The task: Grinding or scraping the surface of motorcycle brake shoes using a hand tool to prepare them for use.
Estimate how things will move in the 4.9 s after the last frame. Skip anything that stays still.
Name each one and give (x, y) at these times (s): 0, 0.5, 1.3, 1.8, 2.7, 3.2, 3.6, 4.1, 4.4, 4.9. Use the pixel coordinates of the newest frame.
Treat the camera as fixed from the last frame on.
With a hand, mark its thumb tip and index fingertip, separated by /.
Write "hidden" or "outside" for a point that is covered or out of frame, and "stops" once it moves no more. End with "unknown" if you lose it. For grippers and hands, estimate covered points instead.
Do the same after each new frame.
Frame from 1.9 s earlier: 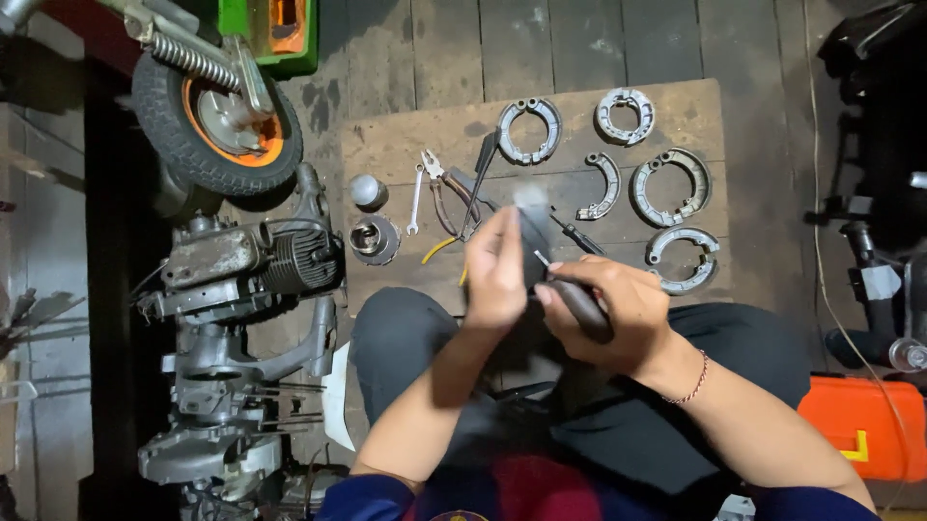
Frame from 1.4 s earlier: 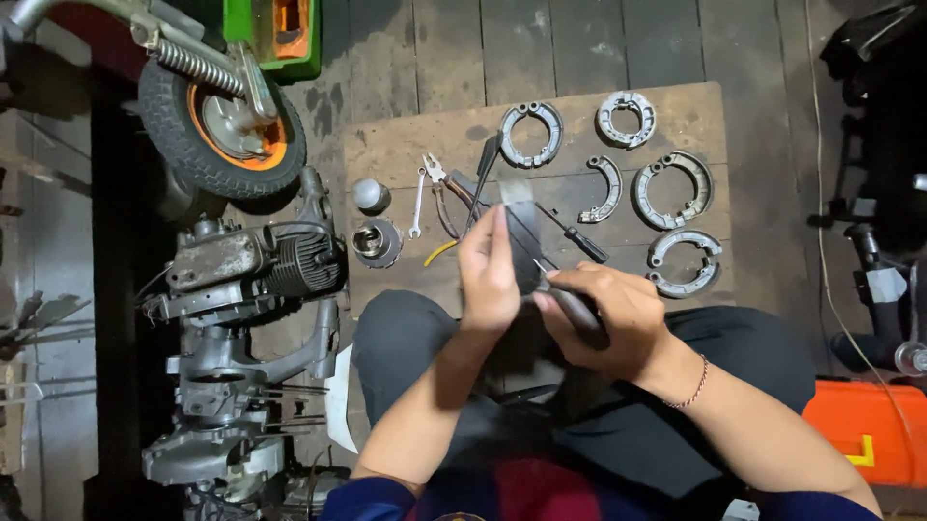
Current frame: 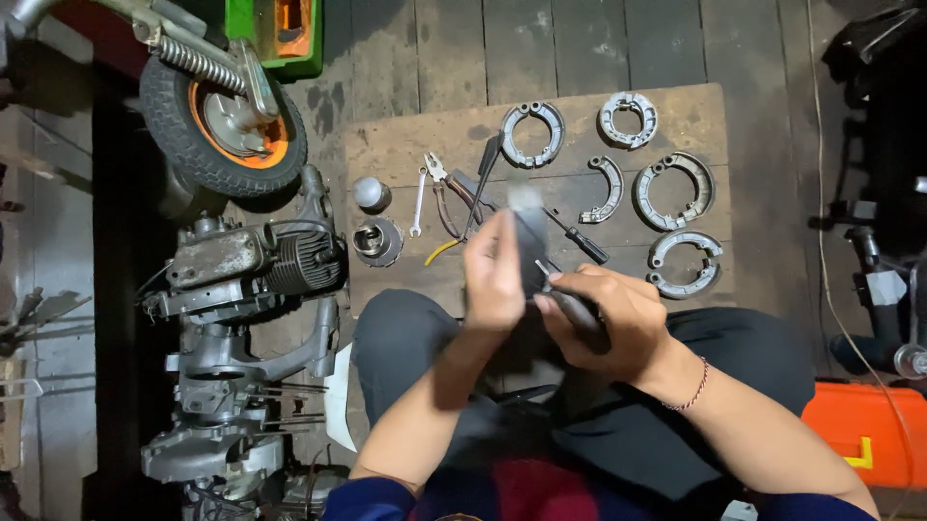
grooved brake shoe with dark lining: (527, 234) (540, 237) (511, 234) (524, 238) (521, 242) (477, 239) (465, 234) (472, 237) (448, 228) (396, 214)
scraping tool with dark brown handle: (577, 313) (582, 310) (573, 315) (579, 316) (578, 322) (575, 316) (581, 310) (588, 306) (608, 253) (561, 250)
left hand: (515, 224)/(544, 237) (508, 222)/(538, 234) (492, 221)/(527, 231) (493, 221)/(528, 232) (491, 224)/(525, 238) (441, 220)/(487, 237) (461, 204)/(477, 231) (467, 205)/(479, 223) (442, 194)/(453, 213) (383, 189)/(402, 202)
right hand: (549, 295)/(554, 275) (548, 291)/(552, 272) (544, 297)/(547, 283) (546, 298)/(551, 285) (544, 298)/(551, 290) (541, 298)/(545, 286) (552, 289)/(559, 275) (555, 287)/(566, 266) (585, 223)/(587, 207) (558, 256)/(570, 235)

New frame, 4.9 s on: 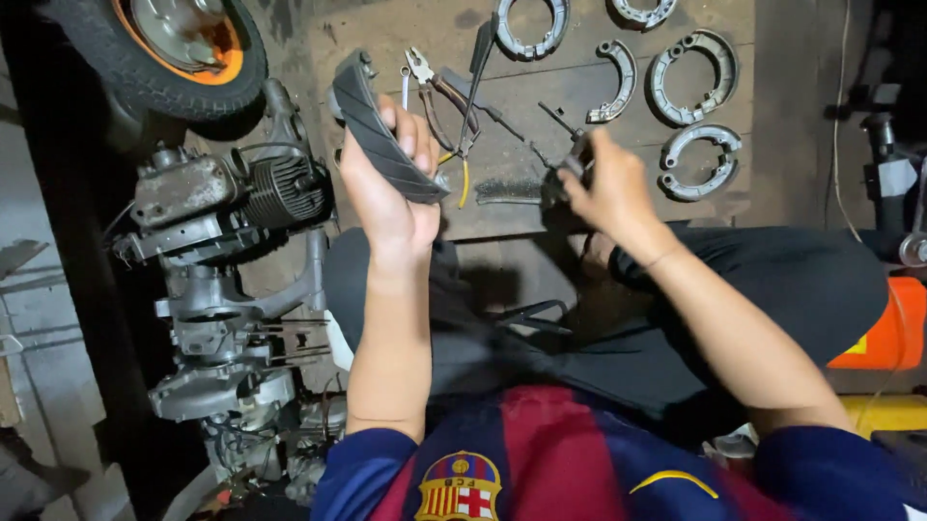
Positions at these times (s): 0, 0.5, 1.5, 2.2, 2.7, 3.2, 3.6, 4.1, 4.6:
grooved brake shoe with dark lining: (380, 137) (381, 130) (396, 126) (466, 126) (502, 129) (513, 135) (536, 138) (531, 149) (497, 147)
scraping tool with dark brown handle: (568, 174) (545, 210) (545, 233) (611, 136) (595, 221) (607, 235) (611, 235) (605, 243) (602, 243)
left hand: (359, 104)/(385, 121) (373, 105)/(398, 112) (389, 95)/(413, 106) (433, 91)/(478, 120) (469, 113)/(505, 108) (485, 123)/(510, 116) (516, 129)/(537, 154) (509, 133)/(532, 157) (467, 133)/(511, 163)
right hand: (563, 182)/(578, 157) (538, 216)/(556, 196) (555, 199)/(542, 208) (605, 153)/(583, 134) (553, 213)/(562, 188) (571, 215)/(592, 194) (570, 211)/(589, 195) (555, 222)/(577, 202) (563, 231)/(576, 206)

